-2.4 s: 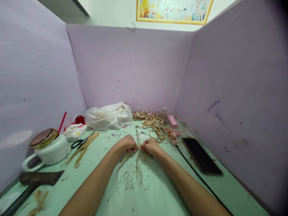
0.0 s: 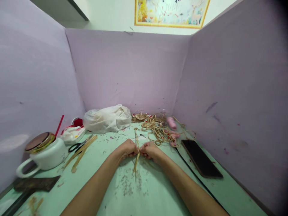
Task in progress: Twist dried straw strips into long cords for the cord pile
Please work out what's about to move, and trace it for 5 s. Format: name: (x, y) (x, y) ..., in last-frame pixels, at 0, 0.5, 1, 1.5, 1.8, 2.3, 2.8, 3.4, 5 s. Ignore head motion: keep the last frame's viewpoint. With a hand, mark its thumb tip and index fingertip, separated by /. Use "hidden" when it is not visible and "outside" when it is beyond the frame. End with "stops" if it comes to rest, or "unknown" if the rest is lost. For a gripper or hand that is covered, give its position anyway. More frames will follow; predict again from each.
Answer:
dried straw strip: hidden hidden hidden hidden (74, 157) (96, 159) (122, 162) (124, 163) (130, 169)
left hand: (138, 153)/(136, 154) (107, 136)/(107, 139) (91, 143)/(90, 141) (93, 140)/(95, 139) (94, 141)/(93, 140) unknown

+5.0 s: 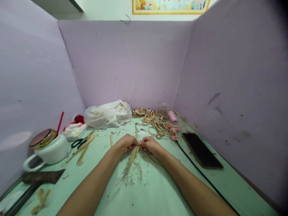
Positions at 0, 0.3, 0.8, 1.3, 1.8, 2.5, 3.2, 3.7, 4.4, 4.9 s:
dried straw strip: (130, 162) (141, 172) (149, 168) (156, 167) (158, 164) (154, 164) stops
right hand: (140, 145)/(140, 146) (140, 145)/(140, 147) (142, 144)/(141, 145) (141, 144)/(141, 147) (141, 145)/(141, 147) (142, 148)/(142, 150) (140, 148)/(142, 149) (147, 163)/(150, 165) (148, 163)/(148, 165) (150, 166)/(148, 165)

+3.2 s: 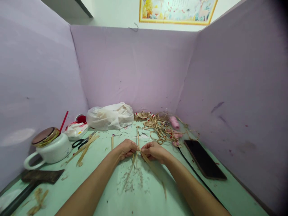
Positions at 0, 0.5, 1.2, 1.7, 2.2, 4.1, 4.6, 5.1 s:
dried straw strip: (112, 143) (112, 143) (112, 143) (112, 143) (112, 143) hidden (125, 161) hidden
right hand: (142, 153)/(143, 154) (148, 169)/(151, 171) (150, 169)/(150, 171) (151, 172)/(149, 170) (152, 150)/(151, 149) (140, 149)/(141, 152) stops

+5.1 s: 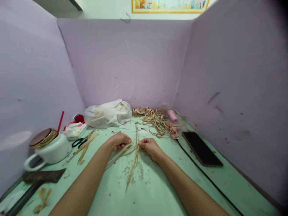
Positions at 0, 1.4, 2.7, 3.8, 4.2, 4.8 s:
dried straw strip: hidden (136, 175) (152, 169) (128, 171) stops
right hand: (139, 144)/(140, 146) (140, 143)/(141, 144) (140, 146)/(140, 147) (142, 142)/(140, 140) (142, 143)/(141, 145) (139, 145)/(138, 148)

